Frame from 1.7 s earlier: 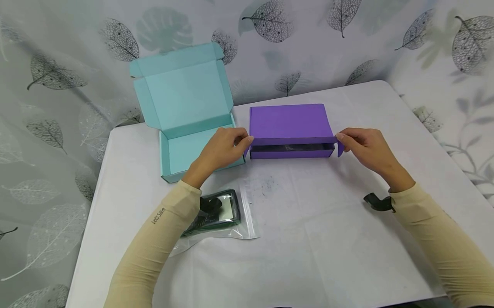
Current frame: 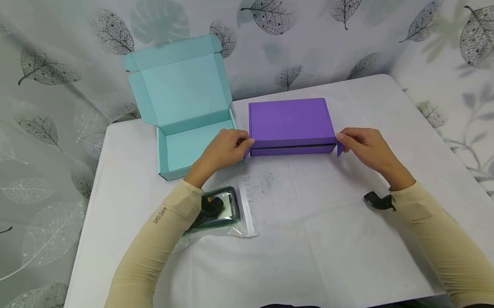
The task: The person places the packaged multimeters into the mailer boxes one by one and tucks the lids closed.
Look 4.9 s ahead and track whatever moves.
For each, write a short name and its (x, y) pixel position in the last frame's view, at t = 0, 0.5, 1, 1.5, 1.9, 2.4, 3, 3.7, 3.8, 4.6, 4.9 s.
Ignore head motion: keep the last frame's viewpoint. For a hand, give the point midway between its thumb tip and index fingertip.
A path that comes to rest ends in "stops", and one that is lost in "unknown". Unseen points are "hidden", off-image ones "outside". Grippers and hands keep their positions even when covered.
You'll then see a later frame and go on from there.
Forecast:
left hand: (250, 146) (250, 149) (254, 153) (256, 155) (256, 155) (257, 158) (257, 157) (256, 157) (256, 157) (258, 149) (257, 150)
right hand: (341, 140) (339, 141) (337, 148) (339, 152) (339, 153) (340, 153) (340, 153) (341, 151) (341, 150) (335, 143) (333, 142)

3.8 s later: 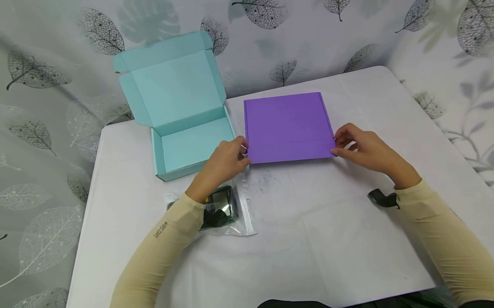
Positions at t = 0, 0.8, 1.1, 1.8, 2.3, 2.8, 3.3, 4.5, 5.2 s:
left hand: (251, 155) (253, 148) (253, 148) (253, 146) (259, 142) (258, 138) (256, 137) (256, 137) (223, 150)
right hand: (337, 146) (332, 139) (329, 138) (328, 138) (326, 138) (324, 138) (324, 137) (323, 136) (320, 137)

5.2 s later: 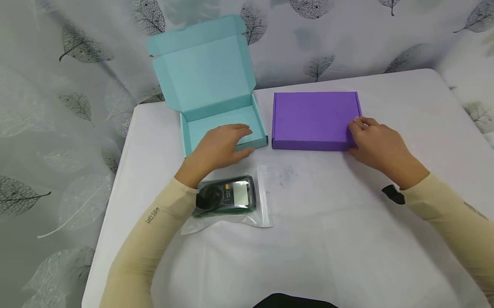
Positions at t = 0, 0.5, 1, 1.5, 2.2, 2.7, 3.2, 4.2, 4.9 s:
teal mailer box: (216, 108) (216, 108) (217, 107) (217, 107) (217, 107) (218, 108) (218, 108) (230, 122) (231, 125)
multimeter in clear bag: (225, 197) (225, 197) (225, 197) (222, 197) (225, 203) (226, 202) (230, 200) (211, 160) (216, 142)
left hand: (253, 142) (197, 122) (188, 136) (185, 136) (186, 135) (186, 136) (186, 136) (190, 141) (196, 142)
right hand: (355, 138) (297, 150) (239, 194) (225, 203) (228, 203) (230, 201) (235, 197) (215, 155) (224, 136)

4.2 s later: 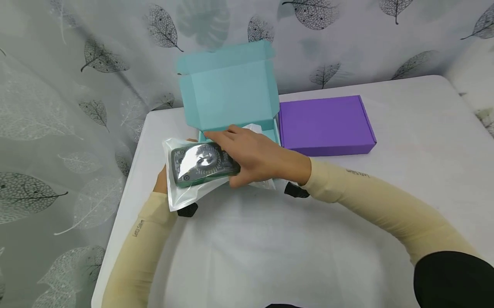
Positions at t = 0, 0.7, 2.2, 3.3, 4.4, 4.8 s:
multimeter in clear bag: (217, 161) (224, 145) (241, 151) stops
left hand: (198, 144) (204, 147) (207, 156) (207, 156) (205, 145) (200, 118)
right hand: (221, 157) (231, 140) (246, 150) (248, 155) (271, 134) (292, 101)

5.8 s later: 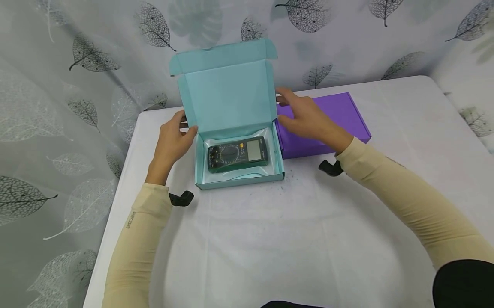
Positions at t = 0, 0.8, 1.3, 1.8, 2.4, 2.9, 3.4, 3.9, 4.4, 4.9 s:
teal mailer box: (235, 131) (234, 132) (234, 133) (233, 136) (233, 142) (233, 144) stops
left hand: (195, 119) (190, 122) (188, 127) (191, 128) (182, 123) (184, 128) (183, 131) (177, 123) (176, 130) (176, 128)
right hand: (277, 102) (277, 103) (276, 103) (275, 101) (278, 112) (276, 113) (274, 115) (276, 119) (282, 126) (282, 114)

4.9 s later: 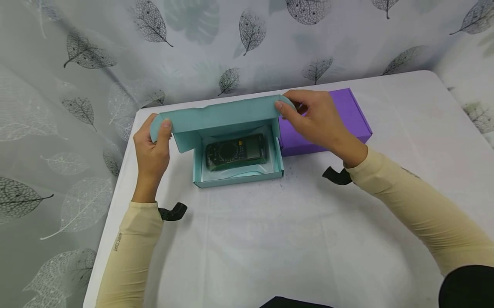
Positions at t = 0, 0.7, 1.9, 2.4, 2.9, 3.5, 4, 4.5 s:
left hand: (173, 125) (175, 120) (182, 130) (186, 133) (189, 140) (189, 144) (190, 149) (192, 154)
right hand: (282, 109) (283, 114) (283, 125) (283, 126) (282, 132) (281, 135) (283, 142) (285, 148)

